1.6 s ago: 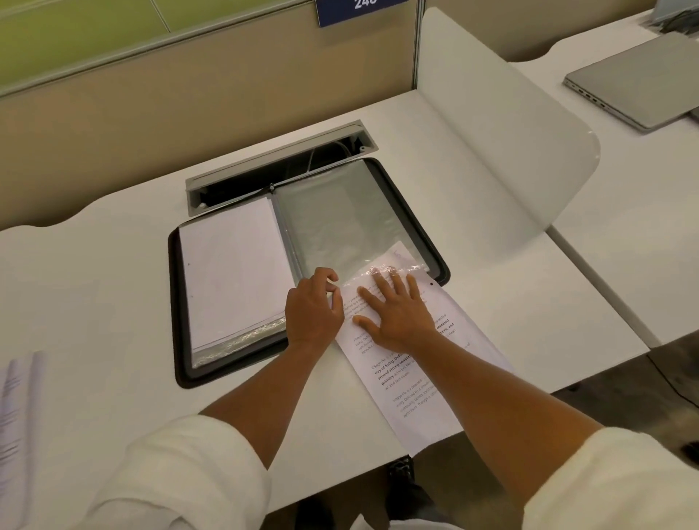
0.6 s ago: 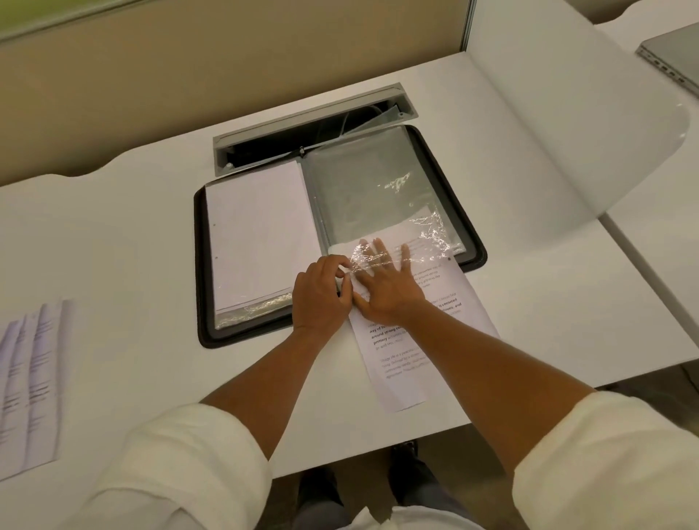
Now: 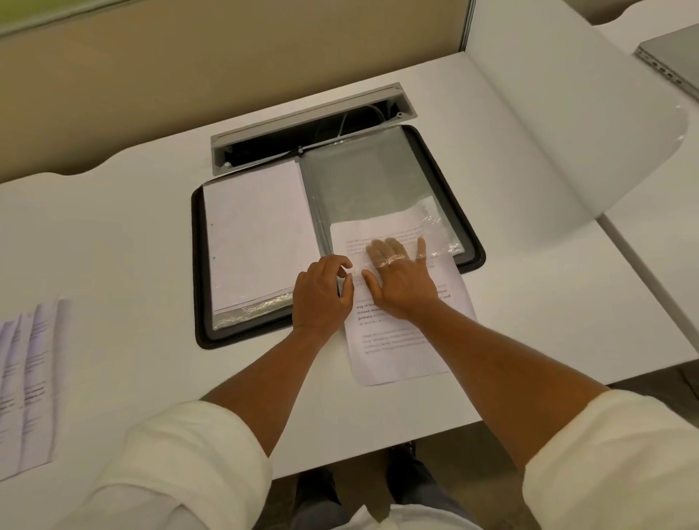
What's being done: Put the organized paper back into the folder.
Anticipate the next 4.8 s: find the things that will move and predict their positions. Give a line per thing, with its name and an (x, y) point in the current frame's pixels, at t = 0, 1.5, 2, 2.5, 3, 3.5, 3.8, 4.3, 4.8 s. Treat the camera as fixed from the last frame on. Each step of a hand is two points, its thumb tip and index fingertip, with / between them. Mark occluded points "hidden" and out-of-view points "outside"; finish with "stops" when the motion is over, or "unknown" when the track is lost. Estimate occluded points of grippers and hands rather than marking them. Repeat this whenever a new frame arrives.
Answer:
printed paper sheet: (400, 293) (381, 222) (380, 216) (376, 195) (371, 193) (374, 196) (359, 201) (275, 187) (256, 231)
clear plastic sleeve: (376, 197) (377, 202) (377, 201) (378, 198) (374, 201) (375, 201) (365, 211) (284, 196) (261, 237)
left hand: (352, 277)/(346, 267) (359, 273)/(356, 263) (356, 270)/(354, 259) (359, 268)/(355, 257) (353, 256)/(352, 258) (360, 272)/(365, 262) (365, 258)/(362, 259) (296, 186)/(290, 201) (210, 277)/(209, 280)
right hand: (364, 271)/(369, 247) (368, 251)/(374, 225) (373, 262)/(380, 252) (362, 252)/(364, 225) (408, 231)/(424, 230) (426, 220)/(447, 211) (397, 193)/(397, 197) (283, 215)/(284, 218) (261, 258)/(259, 262)

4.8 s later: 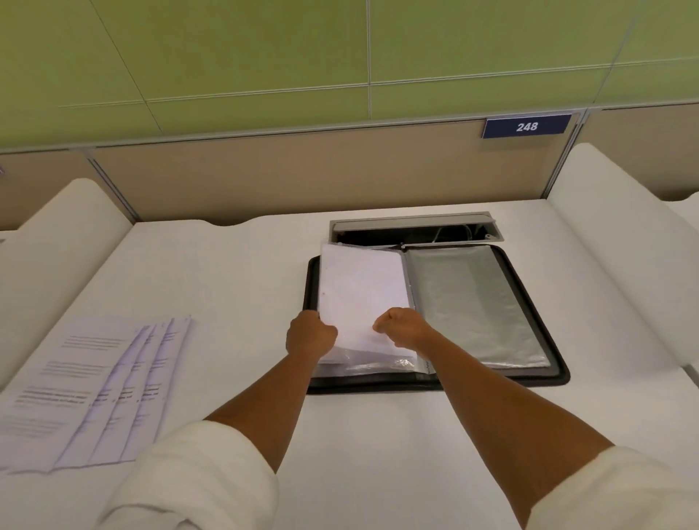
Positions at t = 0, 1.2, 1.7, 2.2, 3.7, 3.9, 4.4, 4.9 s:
printed paper sheet: (63, 388) (63, 388) (61, 399) (141, 344) (369, 346) (404, 367) (464, 404) (487, 438)
left hand: (328, 331)/(326, 333) (112, 383)/(90, 375) (94, 387)/(87, 390) (122, 332)/(122, 331) (328, 311)/(329, 313) (361, 339)/(361, 339) (420, 386)/(419, 381) (429, 327)/(431, 325)
right hand: (377, 326)/(376, 329) (130, 358)/(139, 362) (99, 375)/(104, 367) (136, 315)/(132, 313) (406, 310)/(406, 311) (445, 326)/(442, 325) (506, 354)/(499, 356) (521, 365)/(517, 375)

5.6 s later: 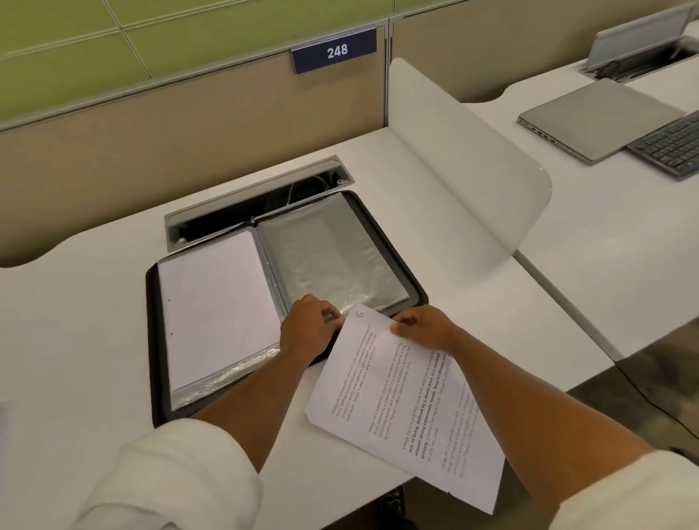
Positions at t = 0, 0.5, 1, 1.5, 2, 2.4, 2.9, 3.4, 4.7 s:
printed paper sheet: (410, 404) (415, 409) (414, 413) (408, 407) (403, 395) (393, 391) (391, 386) (372, 380) (359, 350)
left hand: (345, 316)/(340, 315) (331, 318)/(338, 307) (328, 319)/(325, 307) (330, 318)/(333, 314) (345, 316)/(351, 304) (331, 313)/(336, 303) (328, 312)/(329, 305) (315, 319)/(309, 306) (310, 335)/(305, 331)
right hand: (394, 325)/(392, 329) (392, 328)/(388, 332) (390, 333)/(387, 336) (411, 328)/(414, 330) (416, 316)/(415, 323) (385, 319)/(391, 314) (345, 352)/(341, 324) (331, 339)/(335, 308) (316, 328)/(316, 310)

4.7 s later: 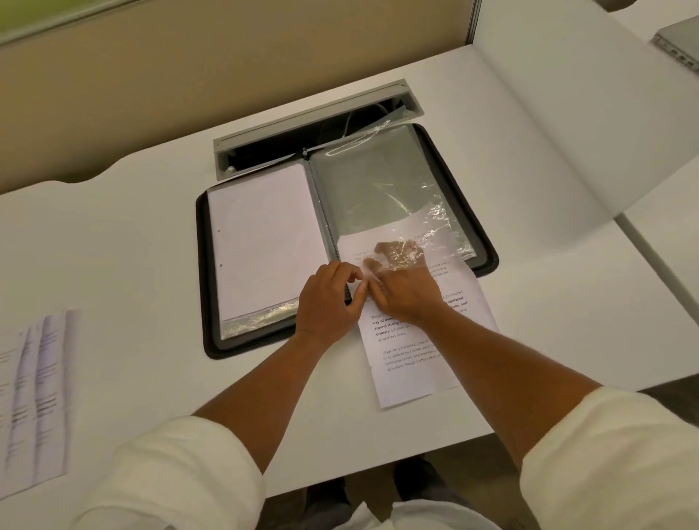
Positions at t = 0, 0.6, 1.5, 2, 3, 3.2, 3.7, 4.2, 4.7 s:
printed paper sheet: (413, 306) (404, 264) (393, 226) (389, 206) (383, 196) (382, 197) (339, 194) (270, 221) (267, 234)
clear plastic sleeve: (384, 200) (384, 201) (384, 202) (386, 202) (384, 203) (384, 202) (343, 204) (276, 231) (267, 241)
left hand: (363, 284)/(357, 280) (367, 282)/(360, 279) (370, 280)/(363, 277) (369, 281)/(363, 276) (367, 274)/(364, 273) (370, 287)/(368, 280) (318, 214)/(333, 236) (249, 253)/(245, 252) (140, 321)/(142, 306)
right hand: (368, 277)/(368, 258) (377, 272)/(377, 250) (383, 268)/(387, 248) (386, 262)/(392, 249) (441, 219)/(464, 218) (440, 222)/(459, 219) (341, 208)/(344, 208) (248, 255)/(247, 257) (182, 289)/(181, 289)

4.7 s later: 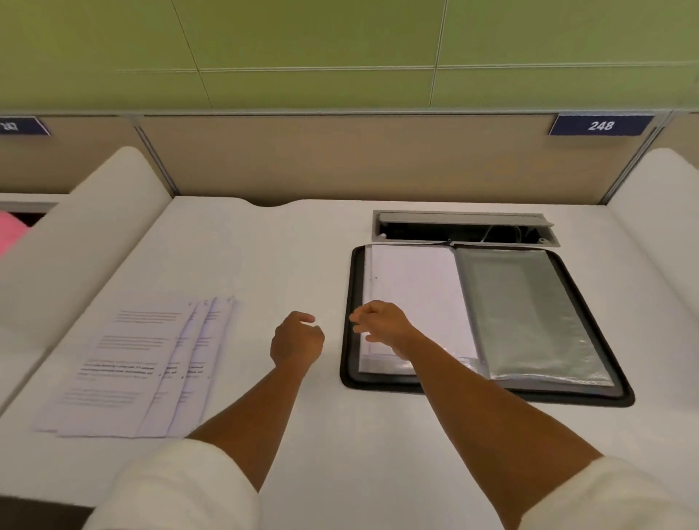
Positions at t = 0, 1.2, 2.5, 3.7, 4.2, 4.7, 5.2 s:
printed paper sheet: (120, 366) (130, 369) (318, 291) (495, 419) (536, 471) (565, 493) (562, 485)
left hand: (310, 331)/(311, 318) (160, 367)/(149, 369) (282, 277)/(262, 268) (461, 388)/(460, 377) (489, 338)/(491, 336) (533, 372)/(530, 363) (519, 355)/(526, 353)
right hand: (358, 317)/(353, 317) (169, 357)/(173, 349) (338, 274)/(334, 268) (551, 359)/(546, 361) (576, 389)/(570, 400) (581, 397)/(578, 407) (574, 391)/(572, 400)

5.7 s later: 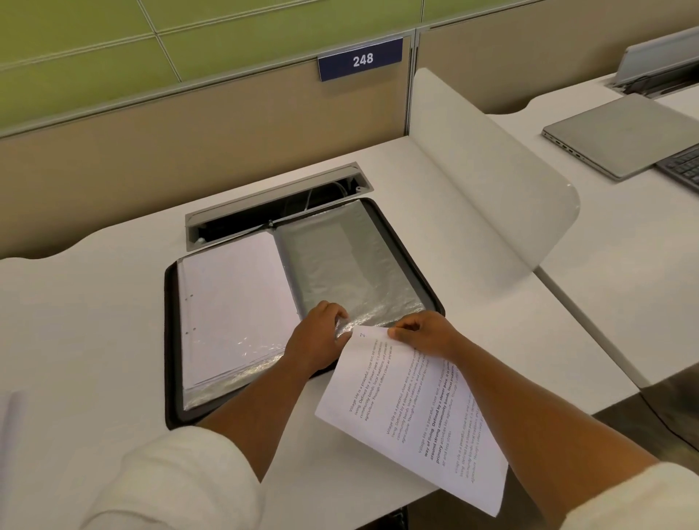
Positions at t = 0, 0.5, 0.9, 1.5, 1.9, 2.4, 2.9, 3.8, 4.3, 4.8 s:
printed paper sheet: (417, 413) (409, 405) (416, 395) (422, 395) (416, 389) (401, 391) (392, 367) (367, 334) (362, 308) (351, 284)
left hand: (352, 333)/(347, 319) (339, 324)/(338, 308) (343, 323)/(336, 312) (346, 326)/(349, 320) (339, 332)/(343, 314) (330, 329)/(327, 325) (330, 338)/(331, 328) stops
right hand: (389, 331)/(390, 334) (392, 322)/(394, 328) (421, 311)/(422, 323) (388, 329)/(393, 325) (354, 365)/(351, 332) (339, 357)/(338, 320) (329, 345)/(326, 316) (339, 329)/(347, 313) (337, 324)/(346, 302) (332, 320)/(343, 291)

